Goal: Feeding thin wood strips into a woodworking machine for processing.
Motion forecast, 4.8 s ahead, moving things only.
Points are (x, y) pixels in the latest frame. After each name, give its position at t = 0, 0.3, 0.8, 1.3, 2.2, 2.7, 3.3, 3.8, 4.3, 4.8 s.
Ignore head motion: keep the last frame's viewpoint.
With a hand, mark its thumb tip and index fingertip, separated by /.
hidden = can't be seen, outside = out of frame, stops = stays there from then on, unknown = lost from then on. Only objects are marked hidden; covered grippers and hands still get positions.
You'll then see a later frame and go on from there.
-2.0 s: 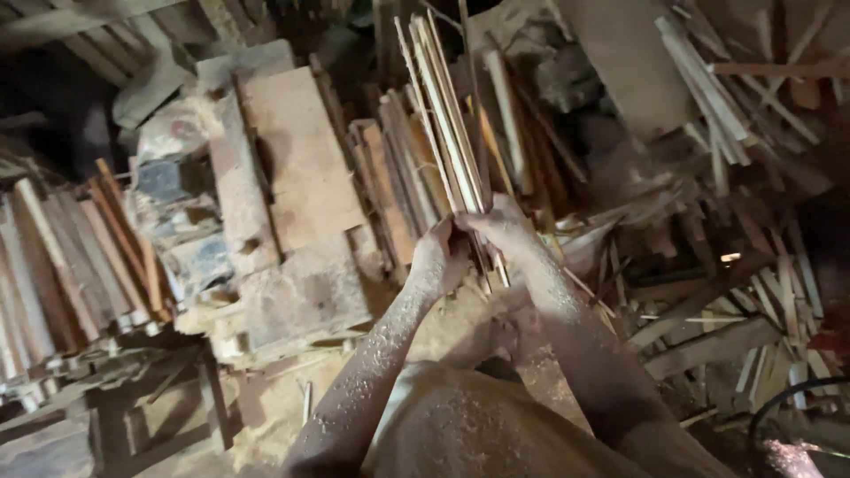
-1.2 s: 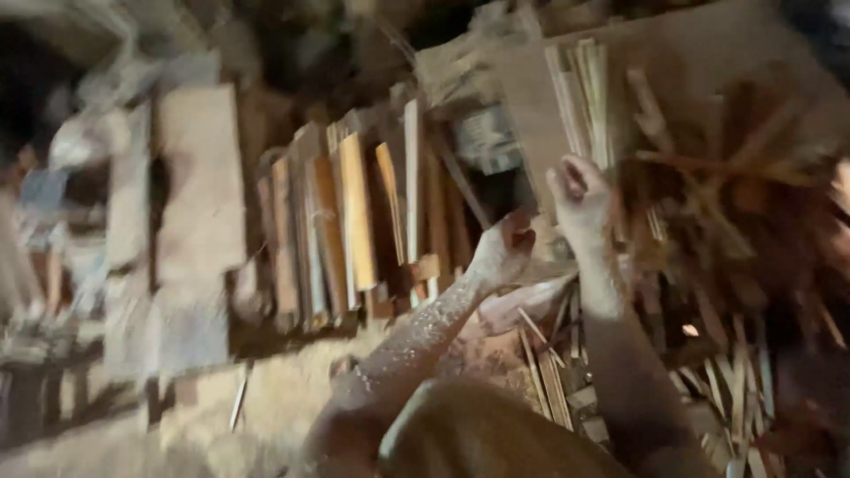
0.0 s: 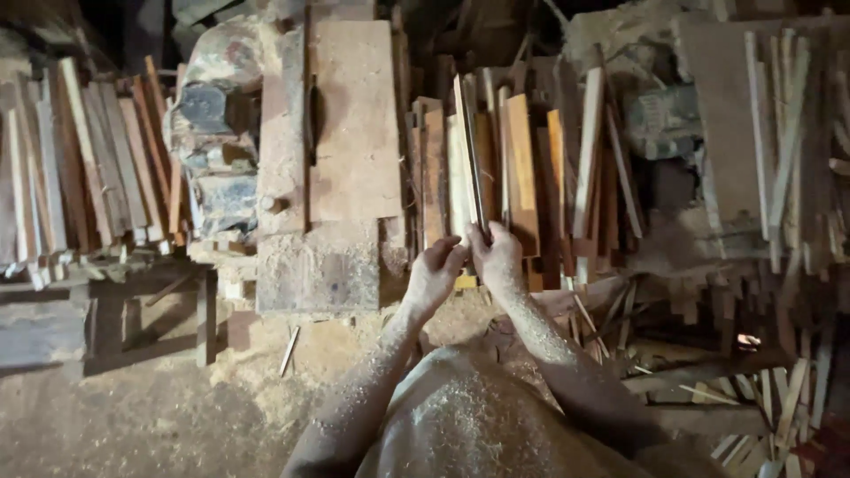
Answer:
pair of thin pale and dark wood strips: (469, 157) (580, 136) (816, 126) (794, 163) stops
thin yellow wood strip: (505, 159) (505, 159) (505, 159) (505, 159) (500, 199) (464, 196) (460, 192) (468, 189) (463, 183) (471, 165)
short pale wood strip: hidden hidden hidden hidden (417, 200) (421, 210) (449, 208) (465, 196) (454, 201) (455, 186)
thin dark wood strip: hidden hidden hidden hidden (410, 205) (410, 205) (410, 205) (408, 196) (416, 187) (445, 183)
left hand: (461, 247)/(459, 240) (595, 229)/(581, 202) (753, 217)/(720, 192) (523, 246)/(520, 238) (441, 282)/(414, 277) (432, 284)/(432, 276) (475, 302)/(469, 290) (412, 258)/(411, 273) (426, 243)/(423, 253) (462, 254)/(461, 260)
right hand: (464, 228)/(475, 238) (592, 205)/(589, 203) (792, 183)/(826, 177) (531, 241)/(535, 226) (498, 272)/(507, 259) (479, 289)/(496, 271) (457, 273)/(474, 280) (473, 262)/(480, 275) (462, 262)/(477, 277) (465, 254)/(479, 267)

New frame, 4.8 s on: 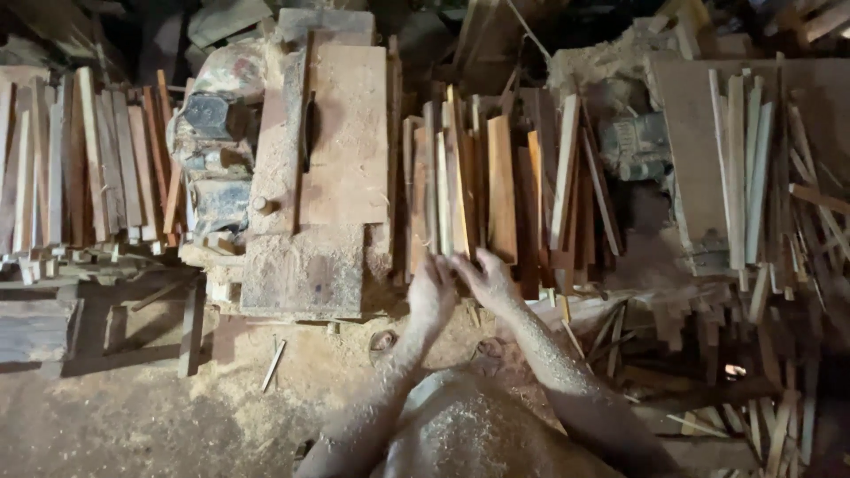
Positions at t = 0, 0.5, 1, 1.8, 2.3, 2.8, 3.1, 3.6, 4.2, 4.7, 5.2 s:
thin yellow wood strip: (460, 175) (695, 146) (773, 155) hidden hidden hidden hidden hidden hidden hidden hidden
short pale wood strip: (444, 194) (678, 159) (787, 166) hidden hidden hidden hidden hidden hidden hidden hidden
thin dark wood strip: (432, 183) (684, 165) hidden hidden hidden hidden hidden hidden hidden hidden hidden
reddish-brown and orange wood slat: (418, 197) (418, 197) (418, 197) (427, 192) (420, 198) (399, 225) (365, 242) (321, 241) (327, 228) (294, 246) (307, 269)
left hand: (448, 258)/(448, 265) (636, 263)/(624, 227) (687, 276)/(674, 267) (419, 275)/(409, 265) (433, 244)/(436, 246) (398, 287)/(404, 284) (383, 304)/(388, 301) (320, 312)/(312, 300) (341, 336)/(332, 317) (295, 314)/(303, 313) (297, 343)/(304, 350)
right hand: (452, 259)/(465, 273) (654, 225)/(651, 238) (690, 226)/(687, 231) (423, 258)/(446, 239) (433, 261)/(445, 251) (404, 235)/(417, 219) (380, 248)/(382, 237) (324, 239)/(334, 232) (310, 227)/(321, 220) (313, 214)/(330, 232) (340, 198)/(321, 184)

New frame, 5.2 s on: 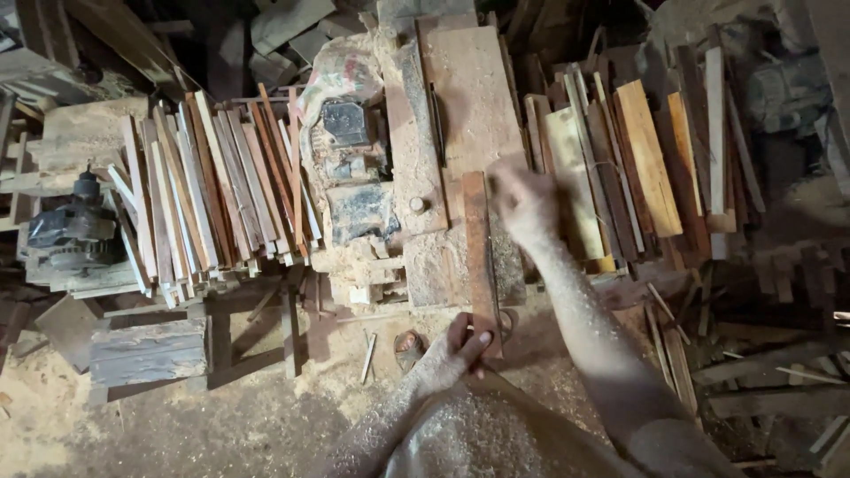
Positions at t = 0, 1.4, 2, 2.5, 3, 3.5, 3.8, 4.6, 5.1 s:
reddish-brown and orange wood slat: (481, 259) (457, 188) (452, 139) (478, 262) (480, 236) (465, 228) (463, 215) (457, 168) (453, 159)
left hand: (483, 332)/(489, 339) (484, 291)/(463, 244) (472, 237)/(455, 193) (488, 313)/(484, 319) (495, 314)/(482, 291) (485, 330)/(465, 272) (456, 306)/(459, 258) (457, 256)/(461, 217) (469, 263)/(462, 215)
right hand: (500, 183)/(488, 172) (455, 196)/(464, 191) (460, 177)/(467, 172) (505, 276)/(488, 248) (476, 221)/(478, 224) (462, 215)/(469, 209) (456, 205)/(466, 200) (458, 196)/(468, 189) (453, 196)/(466, 196)

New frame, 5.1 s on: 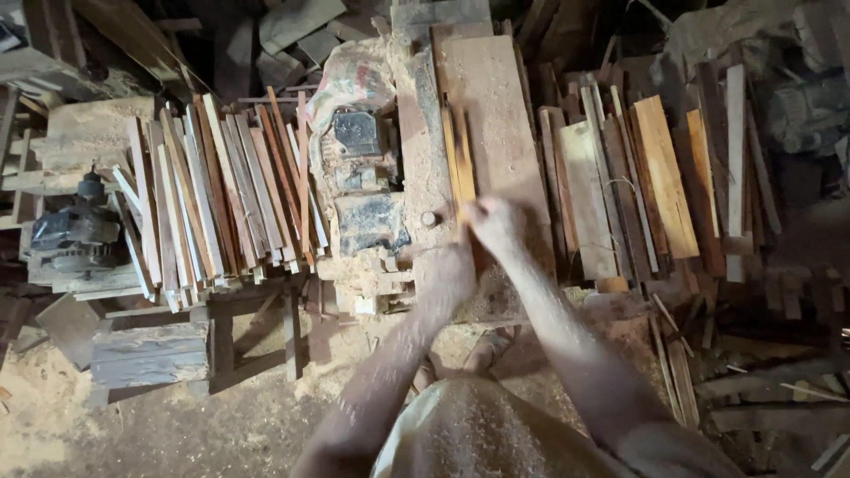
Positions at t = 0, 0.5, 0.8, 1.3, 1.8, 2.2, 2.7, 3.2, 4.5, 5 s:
reddish-brown and orange wood slat: (460, 173) (539, 219) (519, 241) (467, 249) (464, 228) (458, 193) (455, 158) (467, 244) (457, 223) (450, 167)
narrow orange-brown wood strip: hidden (508, 206) (515, 188) stops
left hand: (473, 278)/(467, 229) (516, 274)/(507, 263) (511, 274)/(510, 290) (486, 338)/(460, 299) (470, 337)/(467, 277) (477, 307)/(464, 247) (474, 259)/(459, 223) (484, 314)/(475, 319) (465, 328)/(462, 311) (470, 279)/(465, 231)
right hand: (458, 209)/(471, 209) (532, 234)/(541, 232) (505, 259)/(512, 258) (450, 242)/(465, 238) (447, 217)/(463, 223) (442, 197)/(454, 203) (450, 197)/(460, 197) (473, 282)/(483, 297) (454, 218)/(461, 211) (461, 218)/(466, 215)

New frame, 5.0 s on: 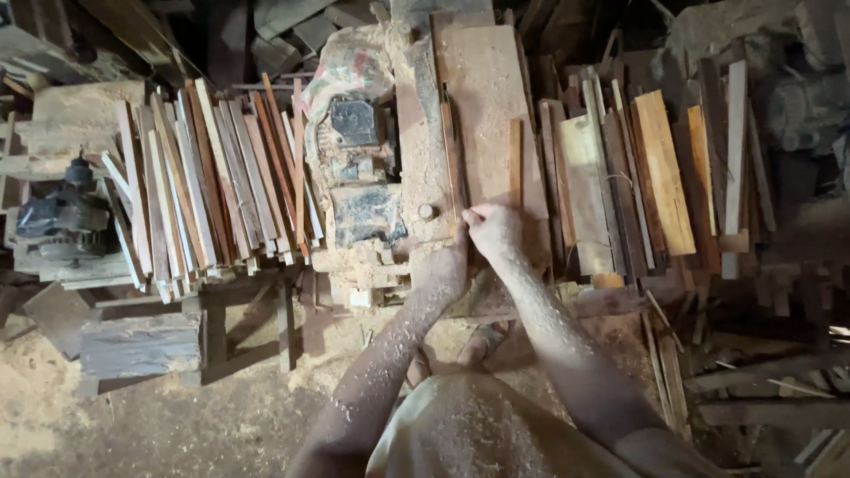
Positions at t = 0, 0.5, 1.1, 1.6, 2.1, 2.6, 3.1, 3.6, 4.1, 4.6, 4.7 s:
reddish-brown and orange wood slat: (452, 162) (453, 177) (499, 192) (495, 191) (444, 197) (281, 188) (289, 181) stops
narrow orange-brown wood strip: (515, 175) (515, 175) (515, 175) (511, 195) (459, 190) (291, 192) (286, 176) hidden hidden hidden hidden
wide pale yellow wood board: (586, 195) (586, 195) (586, 195) (586, 195) (586, 195) (586, 195) (586, 195) (586, 195) (577, 179) (582, 212) (571, 214)
left hand: (469, 275)/(466, 227) (479, 286)/(465, 244) (510, 292)/(497, 276) (513, 270)/(497, 262) (460, 291)/(451, 280) (302, 253)/(288, 250) (311, 248)/(308, 236) (496, 251)/(492, 231) (602, 272)/(584, 264) (585, 300)/(589, 307) (581, 305)/(581, 303)
right hand: (461, 214)/(466, 210) (462, 235)/(468, 239) (497, 258)/(508, 252) (530, 227)/(542, 222) (453, 275)/(462, 264) (320, 238)/(325, 237) (322, 243)/(321, 227) (502, 230)/(504, 214) (561, 242)/(578, 200) (578, 199)/(571, 205) (562, 205)/(574, 195)

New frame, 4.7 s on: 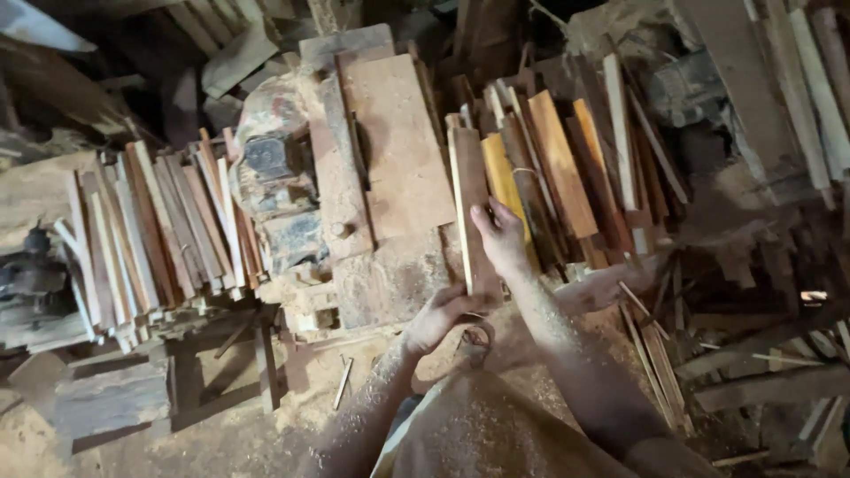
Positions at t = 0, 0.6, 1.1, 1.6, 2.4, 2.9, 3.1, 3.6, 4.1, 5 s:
wide pale yellow wood board: (474, 212) (397, 259) (390, 243) (386, 216) (388, 234) (389, 213) (403, 252) (390, 255) (380, 222) (400, 261)
left hand: (485, 296)/(491, 295) (408, 333)/(394, 316) (399, 342)/(387, 292) (395, 309)/(389, 257) (412, 296)/(389, 289) (388, 302)/(380, 279) (403, 322)/(409, 313) (412, 350)/(390, 298) (391, 311)/(384, 260) (412, 326)/(406, 315)
right hand: (474, 206)/(489, 196) (405, 249)/(413, 241) (399, 231)/(408, 224) (395, 206)/(401, 200) (399, 243)/(404, 235) (395, 224)/(397, 210) (413, 238)/(421, 224) (397, 242)/(405, 232) (384, 219)/(394, 209) (410, 267)/(426, 259)

